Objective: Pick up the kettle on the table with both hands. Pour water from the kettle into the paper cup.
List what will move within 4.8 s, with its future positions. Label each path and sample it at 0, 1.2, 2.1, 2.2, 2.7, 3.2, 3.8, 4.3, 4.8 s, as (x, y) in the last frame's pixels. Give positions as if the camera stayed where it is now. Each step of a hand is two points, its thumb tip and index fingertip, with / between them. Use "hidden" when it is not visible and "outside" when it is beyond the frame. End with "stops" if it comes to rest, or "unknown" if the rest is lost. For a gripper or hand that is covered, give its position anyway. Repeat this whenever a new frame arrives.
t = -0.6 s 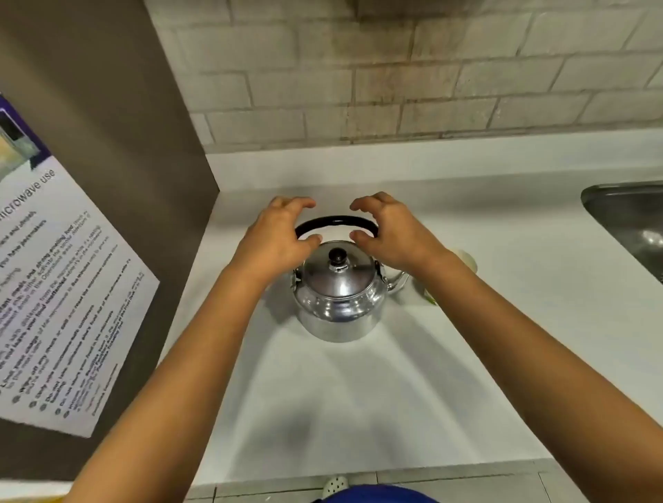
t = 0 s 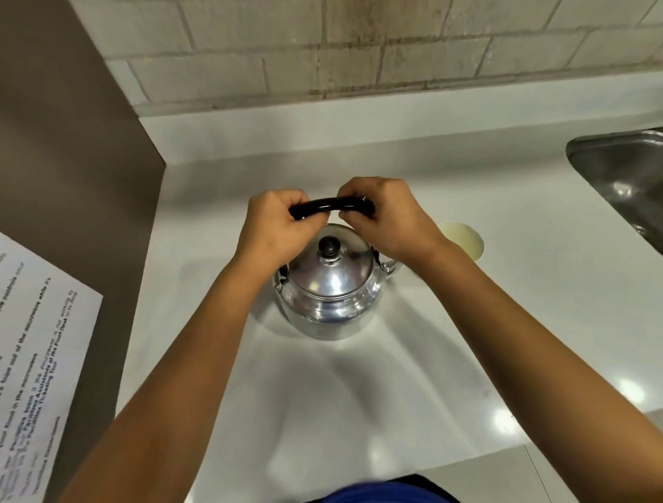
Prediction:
silver kettle with black handle: (328, 274) (364, 242) (387, 223) (389, 223) (400, 224) (398, 222) stops
left hand: (324, 213)/(315, 225) (384, 171)/(374, 178) (434, 165)/(431, 167) (438, 165)/(436, 166) (456, 166)/(464, 166) (457, 164)/(462, 162) (457, 158)/(463, 159) stops
right hand: (345, 211)/(336, 204) (367, 276)/(407, 224) (378, 265)/(402, 222) (379, 263)/(404, 221) (379, 260)/(401, 221) (380, 258)/(401, 221) (378, 257)/(399, 218) stops

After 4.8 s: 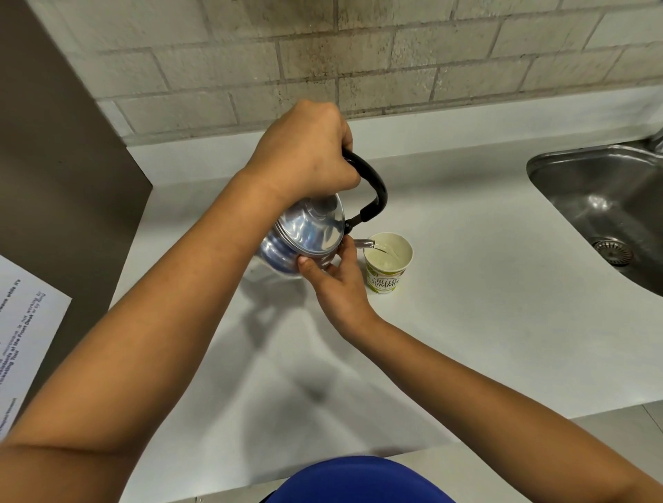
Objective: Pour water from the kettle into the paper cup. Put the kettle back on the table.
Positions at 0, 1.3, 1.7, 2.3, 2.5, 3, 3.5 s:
silver kettle with black handle: (302, 228) (284, 241) (280, 248) (270, 268) (270, 276) (273, 281) (273, 281)
left hand: (347, 174)/(348, 173) (301, 175)/(290, 181) (287, 179)/(275, 186) (265, 212)/(250, 214) (265, 220)/(249, 223) (268, 231)/(254, 233) (261, 230)/(262, 227)
right hand: (296, 263)/(325, 229) (311, 269)/(342, 233) (307, 172)/(301, 150) (274, 198)/(263, 189) (273, 207)/(264, 197) (277, 218)/(267, 211) (279, 220)/(271, 206)

